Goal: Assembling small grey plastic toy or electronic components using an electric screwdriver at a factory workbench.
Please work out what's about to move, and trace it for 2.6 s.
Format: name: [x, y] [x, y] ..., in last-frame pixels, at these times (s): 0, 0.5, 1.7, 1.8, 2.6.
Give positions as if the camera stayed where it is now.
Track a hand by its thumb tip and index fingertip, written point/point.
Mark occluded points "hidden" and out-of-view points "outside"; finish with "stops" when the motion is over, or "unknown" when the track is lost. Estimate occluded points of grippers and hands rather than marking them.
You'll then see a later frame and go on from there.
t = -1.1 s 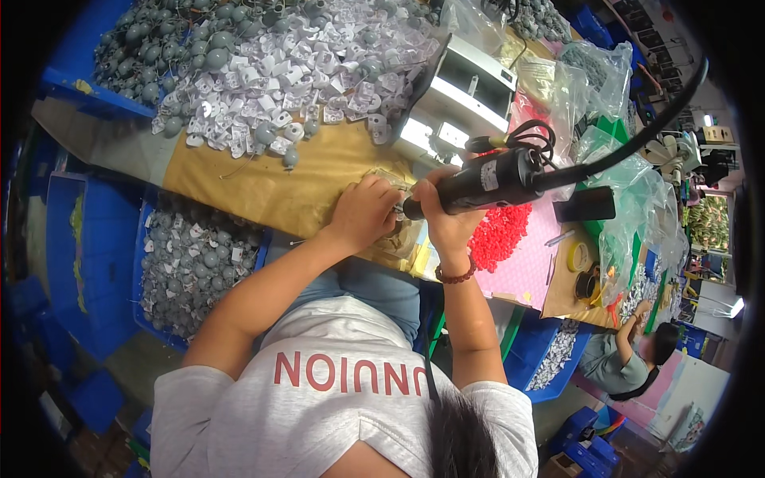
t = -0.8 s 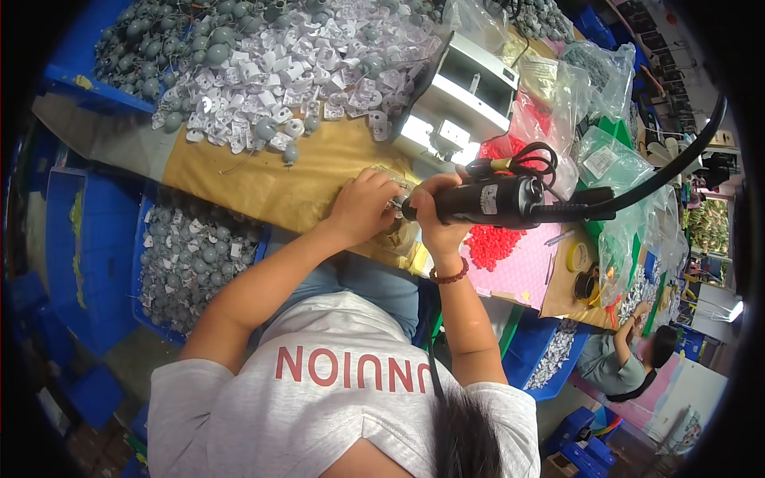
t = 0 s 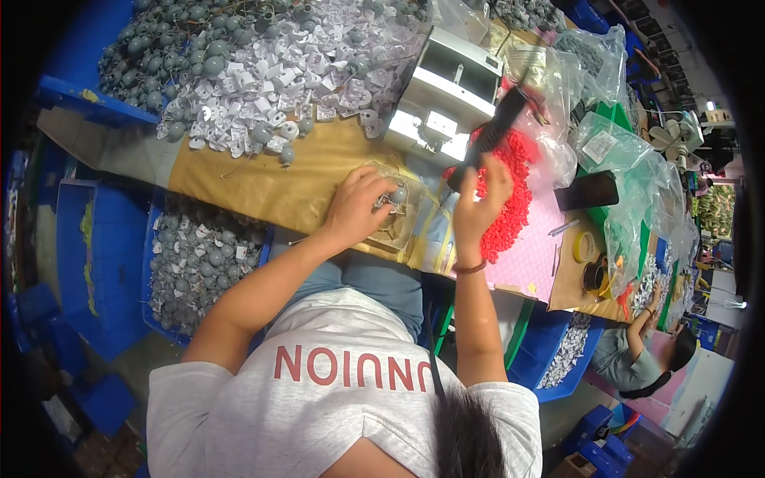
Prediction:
left hand: [388, 206]/[392, 188] [390, 208]/[394, 190] [238, 211]/[236, 198] [259, 203]/[260, 190] [365, 154]/[367, 141]
right hand: [463, 170]/[475, 159] [409, 159]/[403, 161] [494, 188]/[495, 179] stops

